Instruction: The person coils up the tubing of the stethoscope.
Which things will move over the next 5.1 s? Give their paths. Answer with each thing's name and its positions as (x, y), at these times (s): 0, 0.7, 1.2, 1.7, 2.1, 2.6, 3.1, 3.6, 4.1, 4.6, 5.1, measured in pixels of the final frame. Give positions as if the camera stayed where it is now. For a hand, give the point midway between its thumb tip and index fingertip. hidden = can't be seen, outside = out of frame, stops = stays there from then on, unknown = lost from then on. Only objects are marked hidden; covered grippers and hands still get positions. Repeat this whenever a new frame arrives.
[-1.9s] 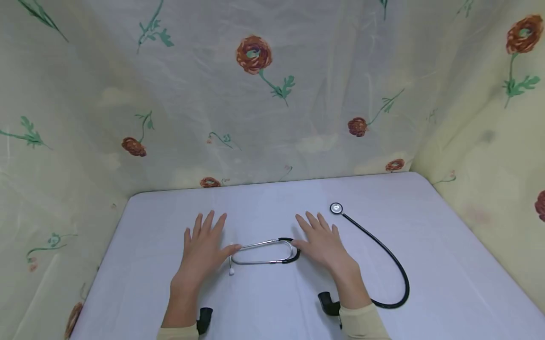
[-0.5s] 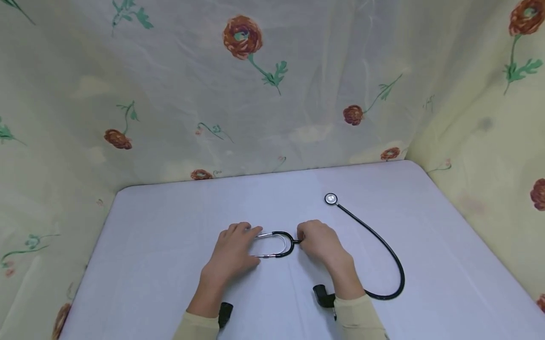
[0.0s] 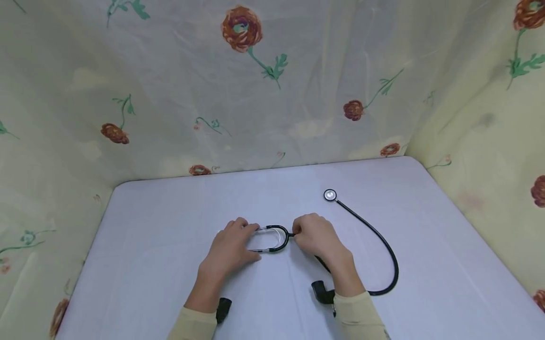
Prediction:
stethoscope with black tubing: (289, 235) (288, 232) (282, 224) (276, 221) (281, 228) (295, 239) (294, 238) (287, 226) (277, 217) (268, 209) (252, 208)
left hand: (270, 237) (268, 237) (264, 231) (261, 232) (271, 242) (285, 252) (286, 249) (280, 239) (275, 229) (267, 222) (254, 216)
right hand: (304, 230) (303, 229) (305, 224) (298, 221) (292, 218) (292, 218) (286, 220) (286, 223) (278, 227) (281, 233) (283, 234)

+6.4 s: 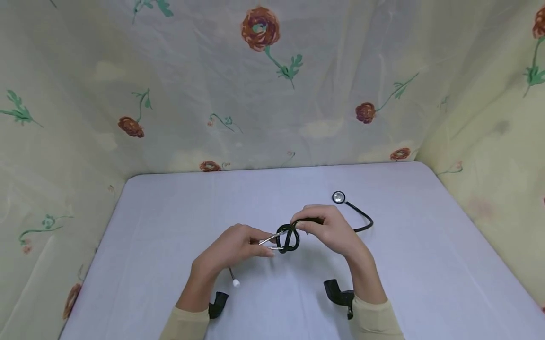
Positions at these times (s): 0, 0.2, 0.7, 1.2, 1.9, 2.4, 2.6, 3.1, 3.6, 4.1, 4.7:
stethoscope with black tubing: (290, 233) (294, 239) (299, 243) (296, 235) (283, 214) (271, 205) (265, 204) (255, 203) (251, 204) (266, 218) (291, 243)
left hand: (286, 241) (290, 247) (296, 252) (294, 243) (284, 224) (275, 215) (269, 212) (260, 209) (257, 211) (270, 224) (290, 249)
right hand: (303, 221) (303, 219) (301, 222) (300, 223) (293, 224) (291, 225) (290, 226) (289, 231) (290, 234) (294, 229) (297, 223)

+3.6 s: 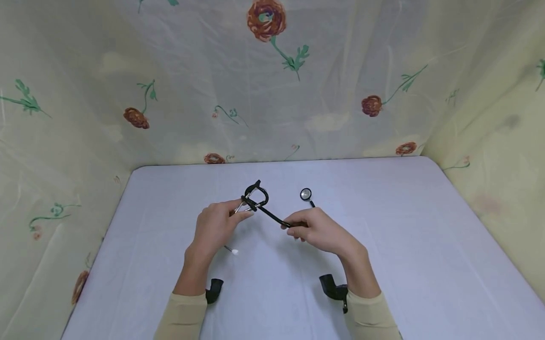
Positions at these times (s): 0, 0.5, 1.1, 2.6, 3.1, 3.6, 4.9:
stethoscope with black tubing: (255, 197) (270, 211) (294, 236) (296, 230) (287, 216) (275, 205) (269, 211)
left hand: (260, 204) (274, 217) (294, 242) (299, 235) (291, 225) (281, 216) (274, 222)
right hand: (294, 227) (297, 222) (301, 216) (307, 216) (302, 219) (301, 219) (298, 224)

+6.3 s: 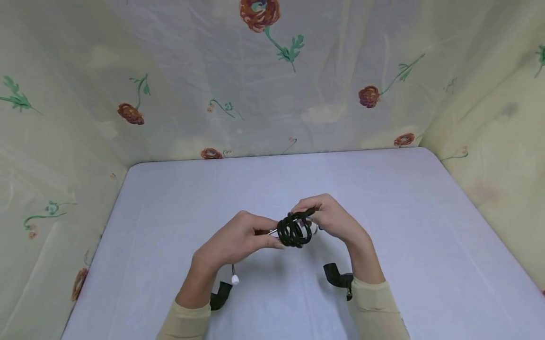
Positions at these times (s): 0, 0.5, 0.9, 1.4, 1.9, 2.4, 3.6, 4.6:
stethoscope with black tubing: (294, 230) (280, 207) (261, 194) (263, 195) (267, 193) (265, 190) (269, 193) (281, 197)
left hand: (295, 238) (281, 222) (269, 209) (271, 207) (275, 207) (273, 205) (273, 208) (283, 209)
right hand: (303, 213) (300, 213) (293, 208) (294, 213) (290, 203) (289, 193) (288, 194) (301, 197)

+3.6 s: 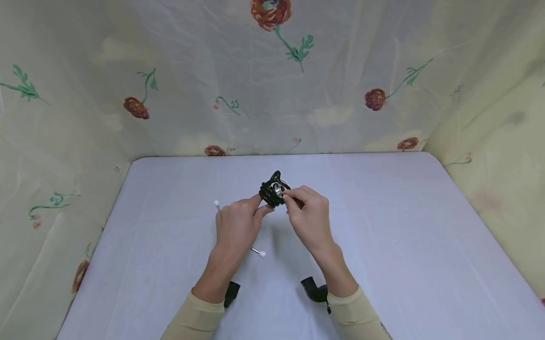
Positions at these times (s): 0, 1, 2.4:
stethoscope with black tubing: (273, 192) (285, 196) (282, 193)
right hand: (293, 193) (305, 197) (301, 194)

